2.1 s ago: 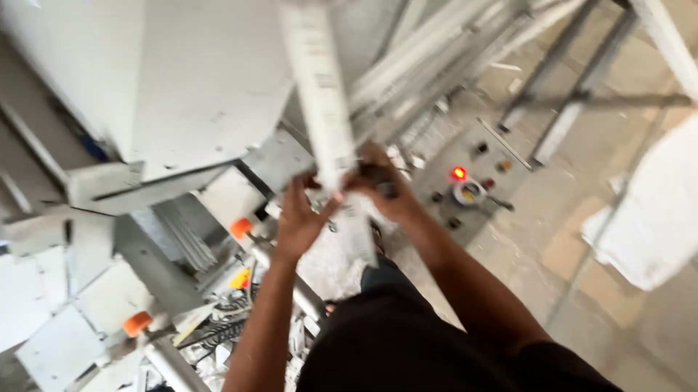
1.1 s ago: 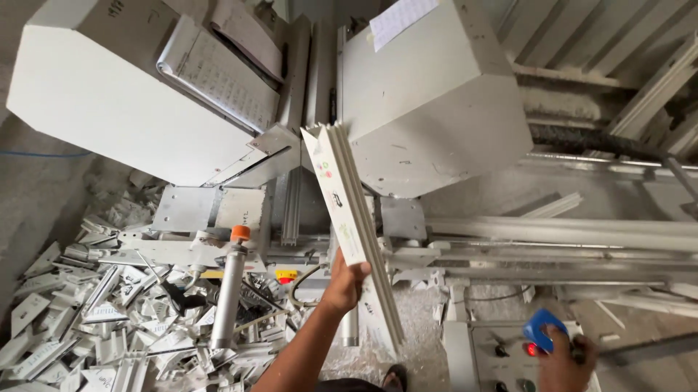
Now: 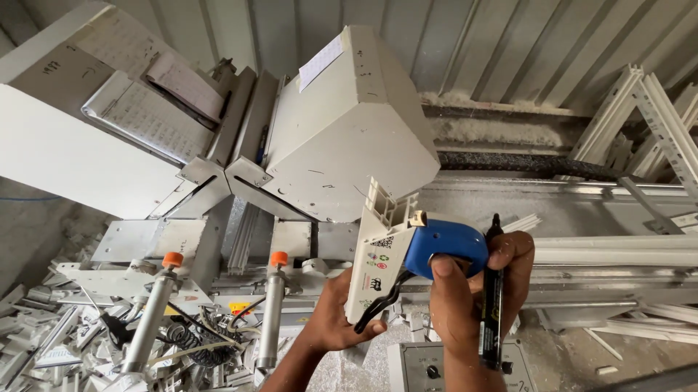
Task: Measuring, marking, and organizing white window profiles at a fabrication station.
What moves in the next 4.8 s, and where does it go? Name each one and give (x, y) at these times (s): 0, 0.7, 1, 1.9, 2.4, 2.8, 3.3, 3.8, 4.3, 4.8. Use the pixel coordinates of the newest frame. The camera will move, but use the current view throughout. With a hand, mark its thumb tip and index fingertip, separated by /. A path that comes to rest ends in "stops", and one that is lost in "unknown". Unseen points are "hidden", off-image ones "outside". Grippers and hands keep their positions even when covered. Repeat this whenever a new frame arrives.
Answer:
white mitred window profile with printed film: (380, 267) (262, 200) (245, 227) (336, 261) (310, 307) (295, 337) (310, 341) (319, 333) stops
blue tape measure: (447, 248) (402, 322) (414, 351) (456, 329) outside outside outside stops
black marker: (492, 294) (440, 366) outside (501, 376) outside (473, 376) (355, 330) (305, 364) (301, 373) (304, 365)
left hand: (386, 328)/(384, 277) (287, 239)/(307, 226) (217, 225)/(262, 226) (327, 320)/(317, 291) (316, 344)/(314, 318) (302, 350)/(293, 344) (316, 336)/(318, 349) (327, 320)/(331, 334) stops
right hand: (440, 261)/(489, 264) (400, 343)/(434, 334) (412, 374)/(445, 367) (445, 350)/(482, 341) outside unknown

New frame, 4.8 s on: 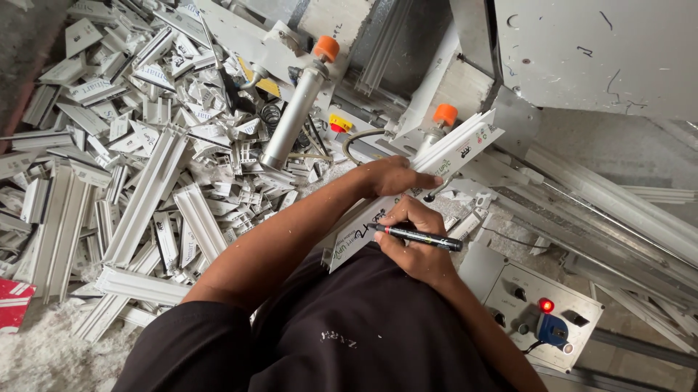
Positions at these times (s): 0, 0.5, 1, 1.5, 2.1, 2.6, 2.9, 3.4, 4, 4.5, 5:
white mitred window profile with printed film: (412, 183) (381, 187) (373, 191) (371, 191) (344, 183) (339, 178) (337, 179) (366, 191) stops
black marker: (417, 236) (512, 221) (486, 192) (498, 192) (519, 204) (475, 201) (445, 179) (422, 175) (496, 223) (479, 217) (491, 215)
left hand: (439, 185)/(416, 184) (401, 191)/(389, 181) (397, 197)/(377, 183) (393, 199)/(375, 183) (370, 206)/(361, 170) (343, 177)/(371, 153) (326, 178)/(338, 157) (356, 194)/(360, 177) (348, 195)/(356, 179) stops
right hand: (378, 234)/(390, 226) (473, 204)/(483, 200) (456, 179)/(464, 176) (468, 178)/(475, 176) (483, 187)/(492, 187) (465, 167)/(473, 157) (434, 161)/(445, 157) (433, 152)/(439, 141) (463, 209)/(467, 201) (448, 202)/(454, 196) (463, 201)/(468, 195)

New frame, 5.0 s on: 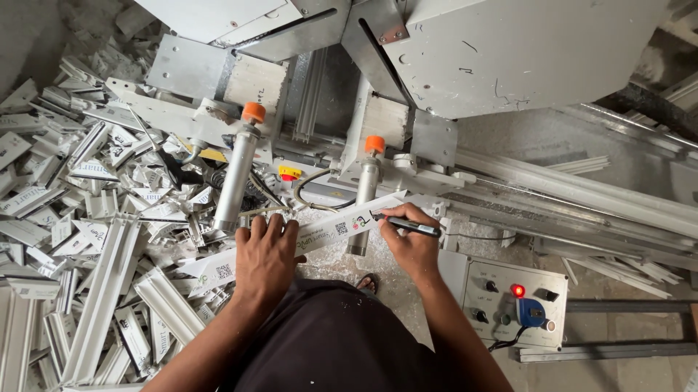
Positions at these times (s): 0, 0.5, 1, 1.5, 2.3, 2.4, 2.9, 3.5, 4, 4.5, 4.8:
white mitred window profile with printed film: (300, 240) (314, 234) (330, 235) (334, 218) (341, 227) (342, 228) (349, 225) (350, 221) (315, 216) (308, 203) (291, 221)
black marker: (408, 224) (397, 226) (386, 204) (232, 183) (352, 245) (353, 243) (362, 246) (403, 223) (415, 222) (412, 224) (370, 232)
left hand: (291, 250)/(290, 229) (318, 248)/(311, 221) (276, 270)/(258, 250) (274, 265)/(253, 242) (293, 265)/(274, 239) (294, 265)/(276, 240) (297, 265)/(277, 238) (297, 265)/(271, 241) (248, 247)/(240, 248) (200, 201)/(166, 203) (218, 244)/(296, 200)
right hand: (382, 220)/(384, 214) (375, 207)/(372, 191) (369, 188)/(367, 172) (198, 172)/(185, 152) (320, 250)/(324, 242) (320, 249)/(325, 241) (333, 245)/(337, 241) (379, 226)/(377, 229) (412, 217)/(401, 223) (398, 224)/(389, 223) (341, 251)/(336, 246)

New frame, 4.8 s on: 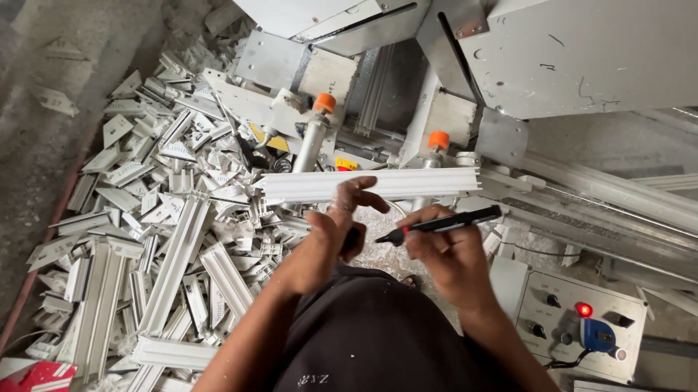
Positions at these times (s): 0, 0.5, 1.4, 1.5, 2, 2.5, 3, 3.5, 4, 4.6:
black marker: (441, 224) (428, 240) (376, 232) (364, 227) (327, 220) (274, 204) (278, 196) (274, 156) (309, 152) (17, 83)
blue ballpoint pen: hidden hidden outside outside outside outside outside (312, 125) (318, 165) (354, 48)
left hand: (309, 207)/(370, 181) (340, 249)/(386, 192) (380, 244)/(367, 245) (387, 241)/(380, 244) (332, 214)/(372, 195) (292, 212)/(307, 217) (298, 204)/(302, 201) (301, 164)/(302, 154) (330, 165)/(331, 165) (77, 64)/(108, 63)
right hand: (410, 238)/(402, 232) (385, 256)/(393, 246) (411, 228)/(391, 171) (451, 209)/(409, 147) (476, 272)/(433, 168) outside outside (343, 109)/(326, 98) (336, 174)/(326, 167) (364, 75)/(331, 48)

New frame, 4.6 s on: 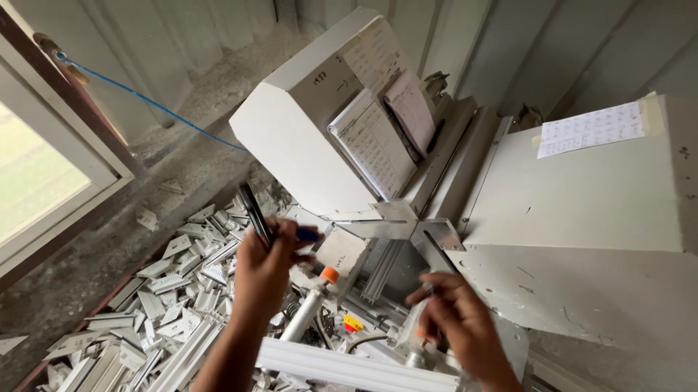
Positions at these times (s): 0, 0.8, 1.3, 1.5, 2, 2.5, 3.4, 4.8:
black marker: (256, 218) (331, 112) (336, 116) (338, 113) (343, 113) (317, 161) (340, 287) (470, 228)
blue ballpoint pen: (436, 290) (371, 138) (366, 142) (377, 139) (382, 143) (452, 259) (410, 345) hidden
left hand: (289, 224)/(299, 229) (320, 146)/(310, 127) (323, 148)/(314, 127) (321, 143)/(317, 126) (327, 145)/(322, 127) (340, 181)/(332, 182) (358, 298)/(361, 299) (470, 245)/(455, 246)
right hand: (428, 305)/(413, 280) (343, 143)/(346, 139) (337, 151)/(342, 149) (348, 150)/(353, 146) (355, 150)/(359, 148) (425, 258)/(421, 254) (368, 333)/(380, 322) outside

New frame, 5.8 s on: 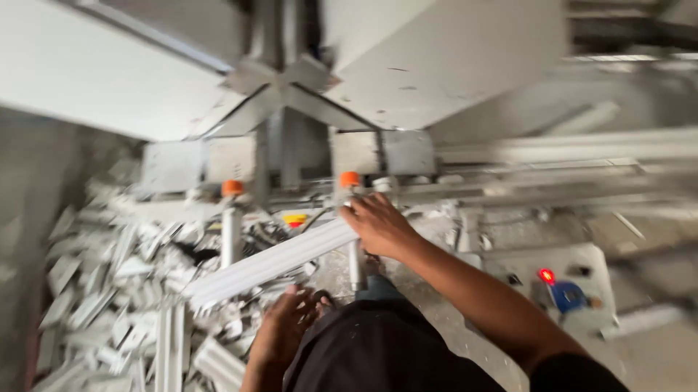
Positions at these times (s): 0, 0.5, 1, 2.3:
white mitred window profile with printed film: (275, 261) (333, 259) (446, 304) hidden
short white ribbed window profile: (583, 120) (583, 120) (583, 120) (630, 55)
left hand: (289, 288)/(308, 287) (232, 287)/(266, 280) (422, 317)/(422, 302) (610, 74)/(597, 63)
right hand: (363, 239)/(342, 207) (399, 282)/(395, 247) (512, 376)/(528, 338) unknown

